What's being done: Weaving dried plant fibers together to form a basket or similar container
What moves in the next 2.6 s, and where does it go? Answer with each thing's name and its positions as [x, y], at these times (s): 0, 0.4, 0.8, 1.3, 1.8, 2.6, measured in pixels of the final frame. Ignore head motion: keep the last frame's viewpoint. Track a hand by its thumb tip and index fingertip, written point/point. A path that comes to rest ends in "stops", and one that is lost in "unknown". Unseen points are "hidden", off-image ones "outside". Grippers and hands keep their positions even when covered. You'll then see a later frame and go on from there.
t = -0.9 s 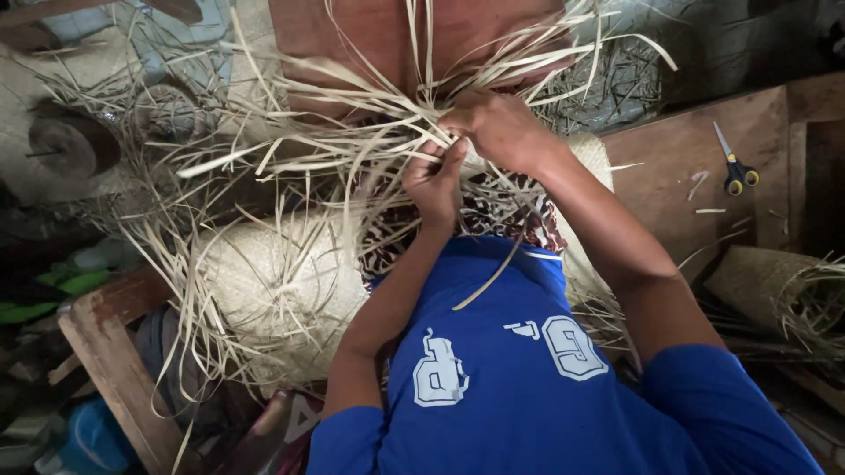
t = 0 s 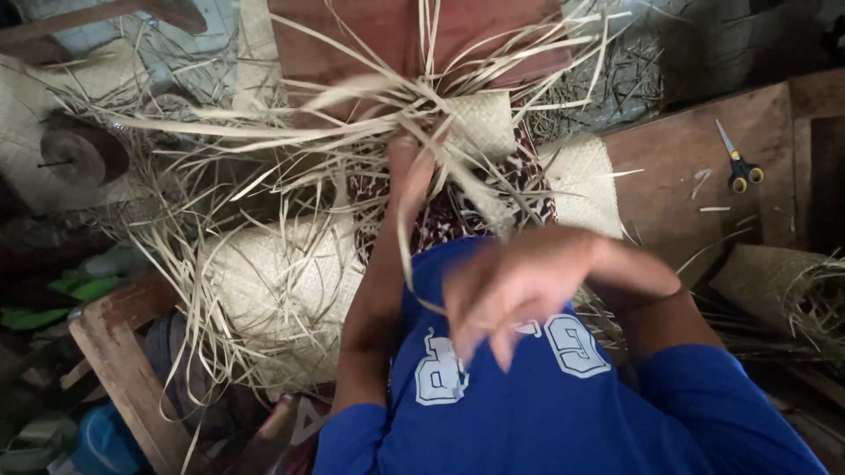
partly woven straw basket with loose fiber ends: [473, 129] [461, 144] [453, 147] [454, 150] [464, 152] [472, 158]
left hand: [446, 131]/[436, 122] [428, 146]/[429, 148] [432, 168]/[421, 154] [430, 157]/[436, 160] [435, 160]/[441, 151] [437, 159]/[445, 156]
right hand: [508, 338]/[457, 363] [467, 132]/[456, 128] [464, 146]/[457, 128] [472, 145]/[445, 130] [433, 130]/[428, 130] [459, 130]/[439, 135]

